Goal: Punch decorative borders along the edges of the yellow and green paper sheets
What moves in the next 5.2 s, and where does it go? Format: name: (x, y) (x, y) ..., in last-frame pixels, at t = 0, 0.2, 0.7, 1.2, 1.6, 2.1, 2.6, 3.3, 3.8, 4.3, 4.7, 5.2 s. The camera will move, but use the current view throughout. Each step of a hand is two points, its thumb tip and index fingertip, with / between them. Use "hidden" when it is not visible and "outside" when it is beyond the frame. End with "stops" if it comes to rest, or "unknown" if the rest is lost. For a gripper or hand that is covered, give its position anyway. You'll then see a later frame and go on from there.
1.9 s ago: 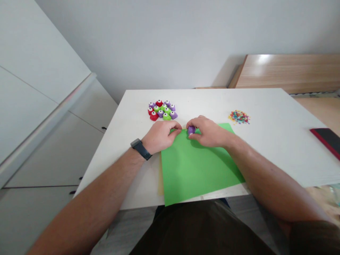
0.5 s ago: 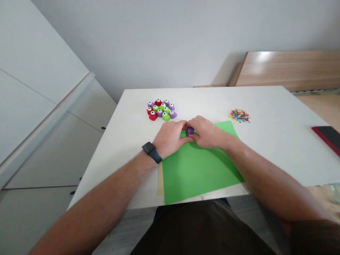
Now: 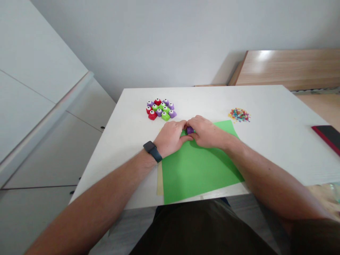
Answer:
purple craft paper punch: (190, 130) (190, 131) (194, 128) (194, 129) (194, 129) (194, 129) (193, 129) (193, 129) (193, 129) (193, 129) stops
left hand: (193, 136)/(188, 130) (192, 136)/(189, 129) (184, 132)/(186, 126) (184, 132)/(186, 126) (184, 131)/(186, 127) (183, 131)/(185, 127) (183, 132)/(185, 127) (193, 139)/(190, 125) (197, 138)/(192, 128) (195, 139)/(192, 124) (186, 131)/(188, 126) (182, 130)/(185, 131)

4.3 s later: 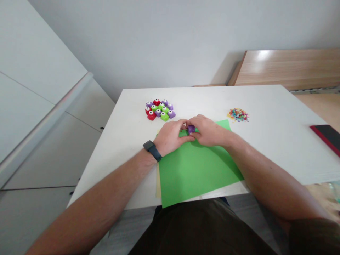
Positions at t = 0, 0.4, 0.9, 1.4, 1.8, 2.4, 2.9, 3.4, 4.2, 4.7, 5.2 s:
left hand: (194, 139)/(190, 125) (185, 131)/(186, 126) (181, 131)/(184, 131) stops

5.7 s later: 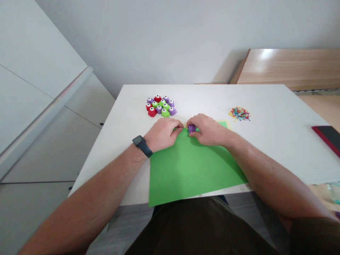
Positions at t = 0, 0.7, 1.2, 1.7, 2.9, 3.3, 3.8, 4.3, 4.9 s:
left hand: (182, 129)/(183, 130) (194, 136)/(191, 126) (195, 136)/(191, 128) (185, 130)/(187, 124) (182, 129)/(185, 127) (194, 138)/(189, 123) (196, 135)/(193, 126) (195, 137)/(193, 126) (185, 129)/(188, 124)

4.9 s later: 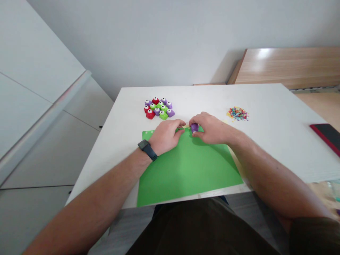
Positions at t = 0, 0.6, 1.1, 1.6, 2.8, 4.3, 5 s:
left hand: (183, 130)/(186, 126) (183, 130)/(186, 126) (183, 130)/(186, 126) (189, 134)/(188, 125) (192, 137)/(190, 124) (182, 131)/(185, 127) (183, 131)/(185, 127)

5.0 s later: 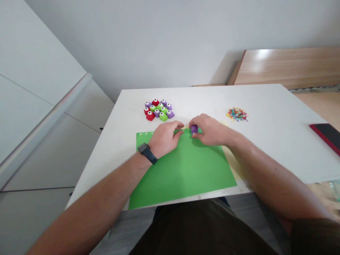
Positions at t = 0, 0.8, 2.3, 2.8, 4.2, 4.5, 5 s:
left hand: (182, 132)/(184, 128) (182, 132)/(185, 128) (193, 139)/(190, 127) (184, 132)/(187, 128) (184, 133)/(188, 128) (184, 132)/(188, 128) (189, 136)/(189, 127)

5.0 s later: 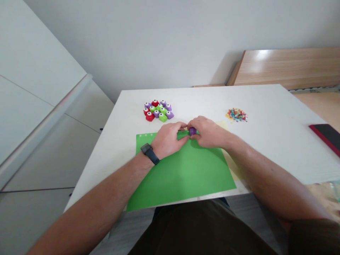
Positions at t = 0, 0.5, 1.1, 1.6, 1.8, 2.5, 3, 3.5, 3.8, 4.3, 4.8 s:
left hand: (188, 137)/(189, 128) (194, 141)/(192, 125) (195, 139)/(193, 128) (191, 136)/(190, 124) (186, 133)/(188, 125) (184, 132)/(187, 127) (184, 133)/(187, 128) (184, 133)/(187, 128) (184, 133)/(187, 128) (185, 133)/(187, 128) (196, 140)/(193, 125)

